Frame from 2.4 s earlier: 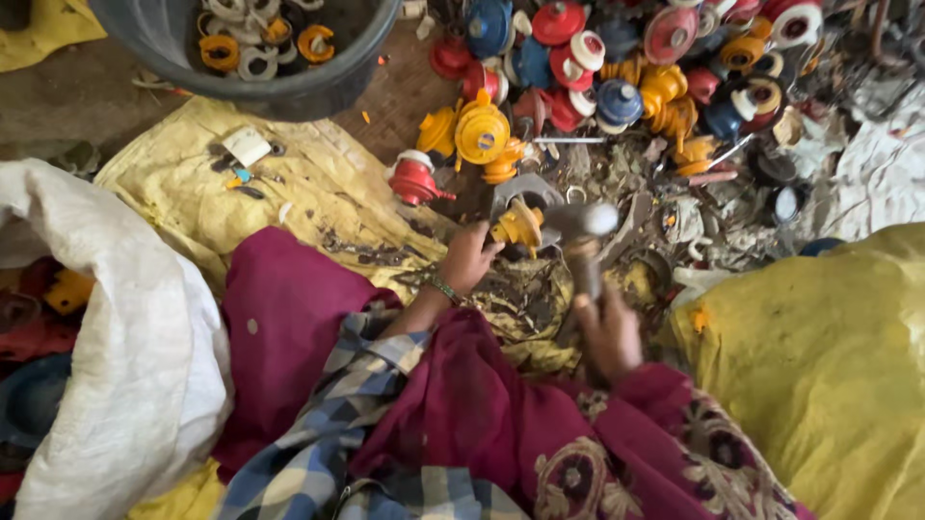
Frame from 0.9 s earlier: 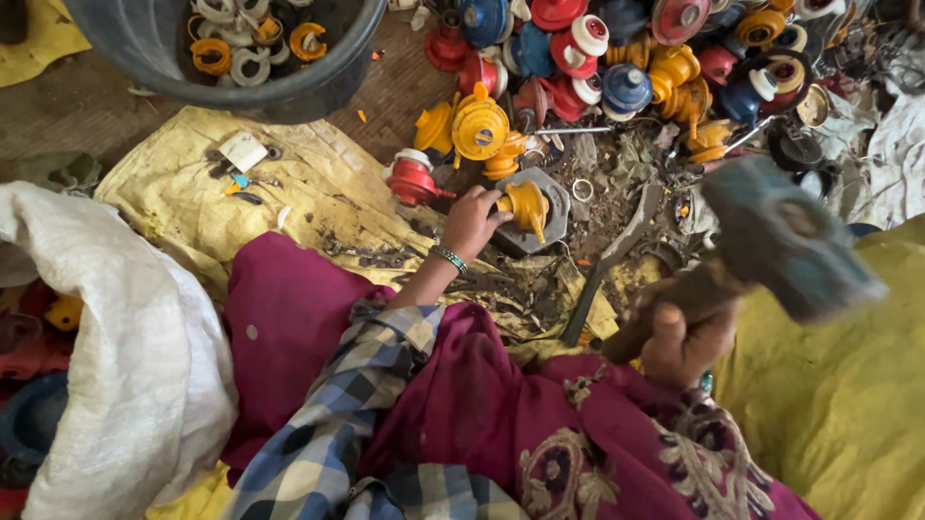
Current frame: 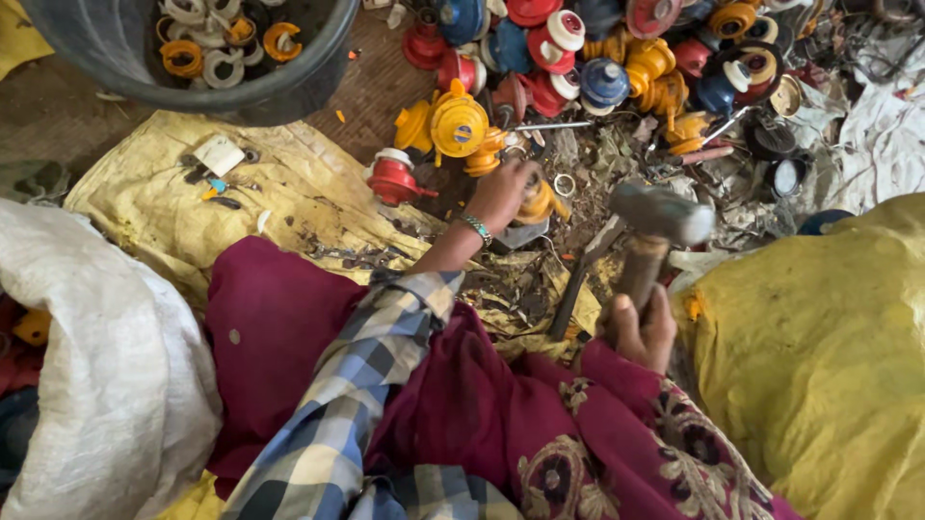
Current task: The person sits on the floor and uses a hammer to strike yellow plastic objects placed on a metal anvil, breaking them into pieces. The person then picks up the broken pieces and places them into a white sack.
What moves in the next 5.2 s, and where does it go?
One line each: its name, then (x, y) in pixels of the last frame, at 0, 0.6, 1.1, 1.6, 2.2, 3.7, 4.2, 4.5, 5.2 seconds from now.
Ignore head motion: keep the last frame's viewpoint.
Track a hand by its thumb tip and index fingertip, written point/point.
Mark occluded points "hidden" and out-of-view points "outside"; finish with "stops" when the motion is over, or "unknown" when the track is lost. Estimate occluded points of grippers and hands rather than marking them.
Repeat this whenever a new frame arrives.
sledge hammer with wooden handle: (646, 257) (633, 254) (770, 257) (706, 209) (737, 259) (811, 236) (623, 218) (815, 255) (816, 290)
yellow gas regulator: (536, 199) (509, 198) (508, 198) (503, 198) (511, 199) (509, 199) (508, 194) (504, 196) (502, 199)
left hand: (532, 186)/(537, 162) (501, 202)/(488, 194) (492, 221)/(483, 210) (484, 217)/(483, 209) (488, 212)/(487, 210) (487, 207)/(484, 202) (491, 206)/(487, 204) (480, 211)/(477, 207) (477, 218)/(474, 211)
right hand: (623, 297)/(624, 291) (613, 294)/(616, 286) (700, 284)/(708, 255) (673, 259)/(692, 239) (691, 288)/(699, 266) (734, 274)/(743, 254) (605, 264)/(607, 254) (724, 280)/(728, 246) (790, 301)/(797, 257)

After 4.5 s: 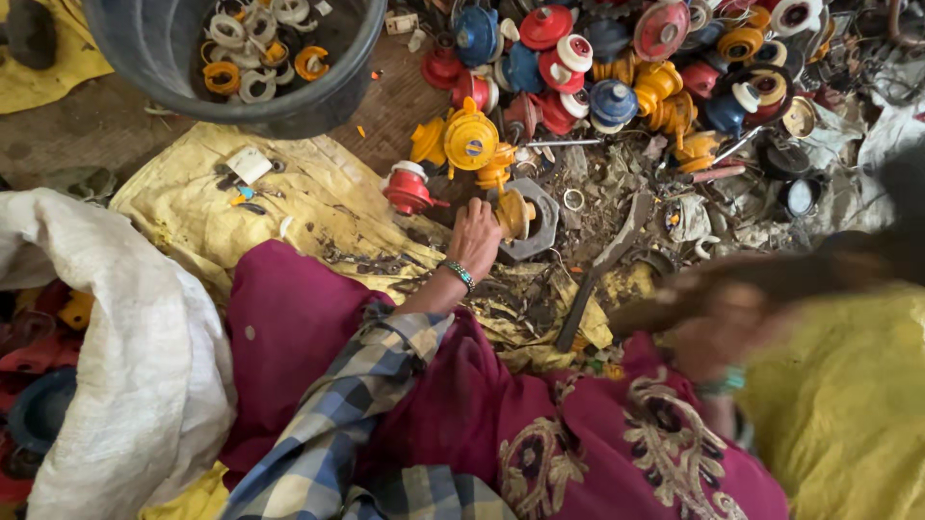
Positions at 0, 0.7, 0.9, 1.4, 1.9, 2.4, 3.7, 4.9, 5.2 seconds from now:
sledge hammer with wooden handle: (817, 274) (820, 311) (570, 245) (693, 259) (638, 262) (618, 264) (813, 308) (732, 221) (810, 280)
yellow gas regulator: (513, 214) (511, 217) (514, 213) (532, 211) (512, 213) stops
left hand: (489, 228)/(487, 224) (487, 235)/(484, 228) (509, 223)/(507, 222) (521, 210)/(520, 201) (505, 183)/(481, 211) (507, 219)/(496, 190) (491, 215)/(489, 212) (500, 204)/(498, 205) (492, 209)/(491, 208)
right hand: (725, 298)/(729, 264) (793, 321)/(800, 277) (564, 283)/(573, 273) (651, 292)/(659, 280) (611, 300)/(616, 289) (595, 301)/(604, 297) (820, 316)/(821, 280) (669, 284)/(680, 275) (797, 284)/(791, 254)

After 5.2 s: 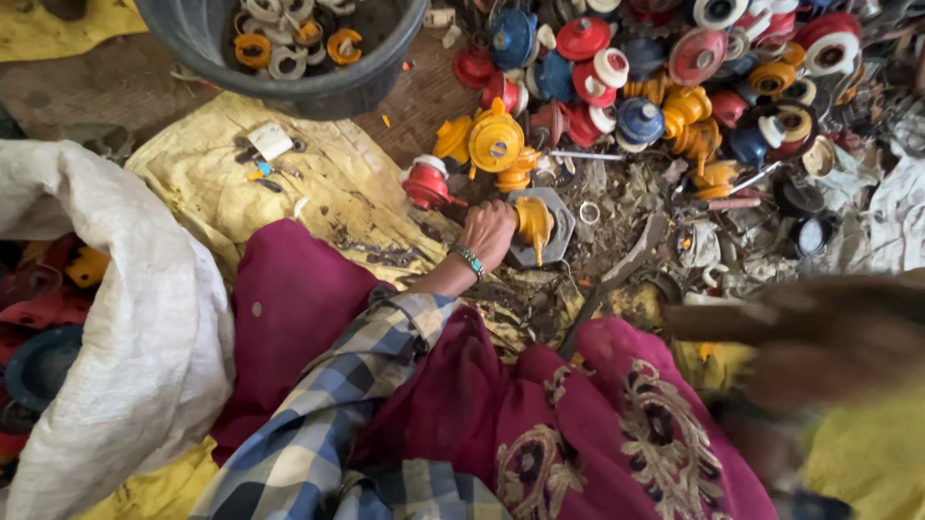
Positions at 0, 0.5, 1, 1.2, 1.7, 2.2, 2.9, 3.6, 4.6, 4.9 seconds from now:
sledge hammer with wooden handle: (824, 321) (815, 293) (650, 258) (825, 291) (609, 248) (846, 332) (849, 337) (755, 271) (641, 274) (635, 274)
left hand: (505, 215)/(504, 214) (508, 212)/(507, 212) (503, 205)/(501, 205) (504, 212)/(501, 212) (509, 207)/(506, 207) (506, 212)/(503, 211) (514, 212)/(510, 211) (526, 205)/(521, 197) (518, 220)/(515, 209) (511, 213)/(513, 205)
right hand: (811, 323)/(807, 293) (747, 304)/(732, 298) (629, 282)/(617, 289) (772, 318)/(771, 318) (598, 274)/(593, 283) (896, 351)/(872, 330) (844, 354)/(821, 312) (697, 305)/(705, 294) (616, 312)/(614, 306) (612, 310)/(612, 302)

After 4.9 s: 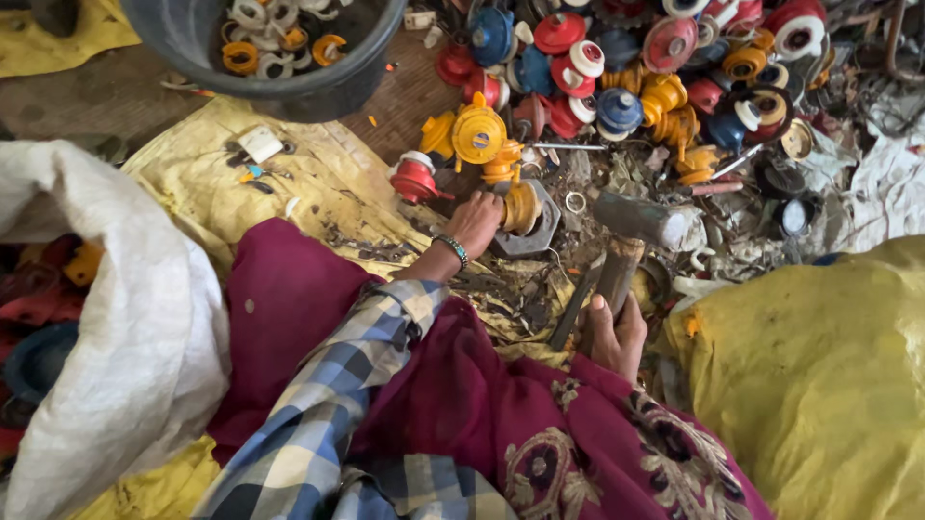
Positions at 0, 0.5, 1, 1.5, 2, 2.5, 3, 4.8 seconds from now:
sledge hammer with wooden handle: (622, 260) (637, 266) (818, 297) (773, 255) (602, 244) (804, 288) (823, 267) (563, 262)
left hand: (499, 209)/(501, 201) (498, 204)/(500, 195) (495, 214)/(496, 203) (500, 208)/(500, 201) (503, 210)/(501, 198) (500, 213)/(499, 206) (501, 211)/(499, 202) (504, 322)/(507, 313)
right hand: (601, 297)/(602, 290) (614, 301)/(618, 292) (776, 281)/(779, 273) (703, 286)/(707, 285) (592, 275)/(592, 280) (725, 263)/(725, 258) (744, 298)/(752, 288) (815, 263)/(729, 212)

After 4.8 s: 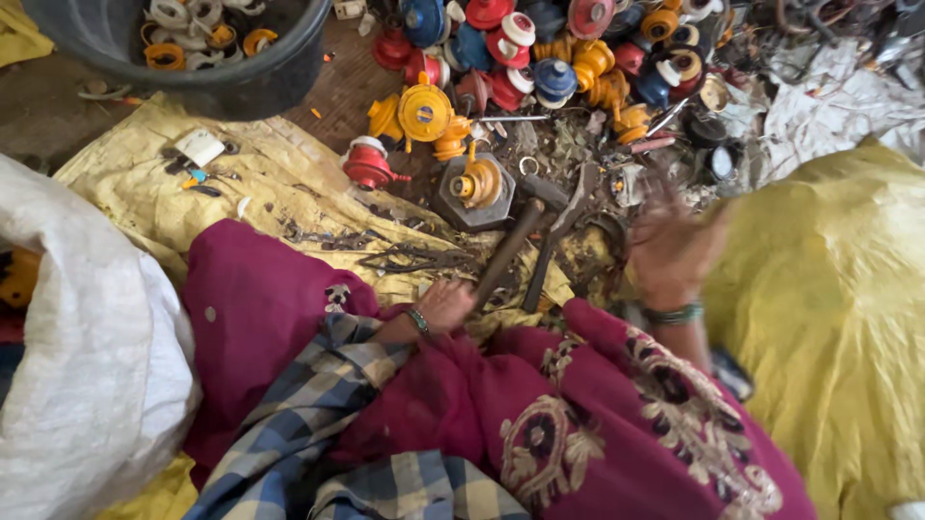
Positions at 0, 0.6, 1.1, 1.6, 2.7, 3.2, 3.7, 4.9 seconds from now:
left hand: (472, 305)/(474, 296) (458, 348)/(446, 340) (449, 350)/(439, 342) (470, 353)/(460, 347) (415, 301)/(419, 292) (429, 304)/(440, 299) (510, 294)/(516, 309) (493, 295)/(515, 313)
right hand: (739, 196)/(660, 161) outside/(775, 212) outside/(850, 334) (843, 352)/(775, 343) (574, 321)/(564, 308) (534, 336)/(535, 320) (583, 330)/(581, 307) (572, 344)/(582, 327)

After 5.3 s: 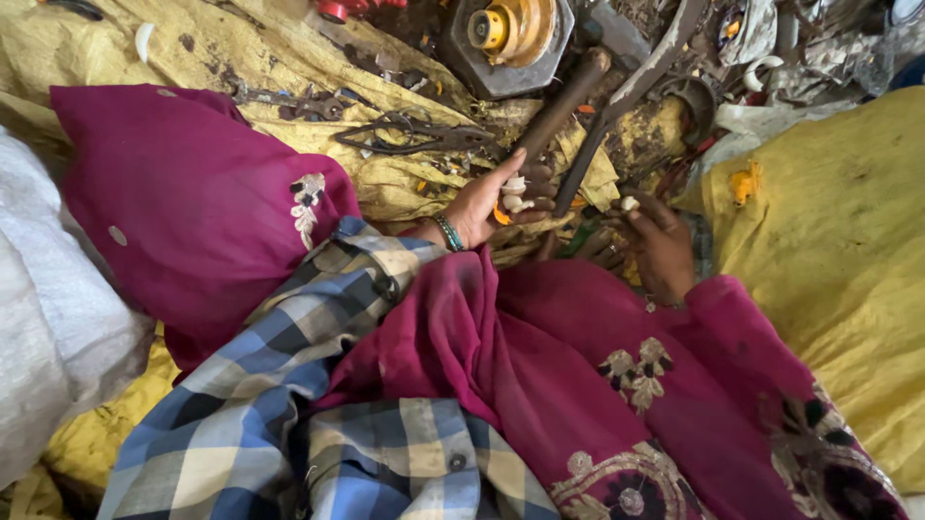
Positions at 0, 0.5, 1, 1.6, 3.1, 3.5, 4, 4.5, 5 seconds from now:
handful of white and orange plastic fragments: (510, 199) (495, 152) hidden hidden hidden hidden hidden hidden hidden
left hand: (515, 153)/(545, 175) (497, 89)/(506, 109) unknown
right hand: (630, 213)/(626, 190) (600, 208)/(596, 186) (628, 214)/(632, 196) (581, 213)/(624, 199) (595, 186)/(598, 163) (820, 86)/(786, 84) (744, 83)/(758, 77) (679, 132)/(690, 119) (570, 189)/(564, 183)

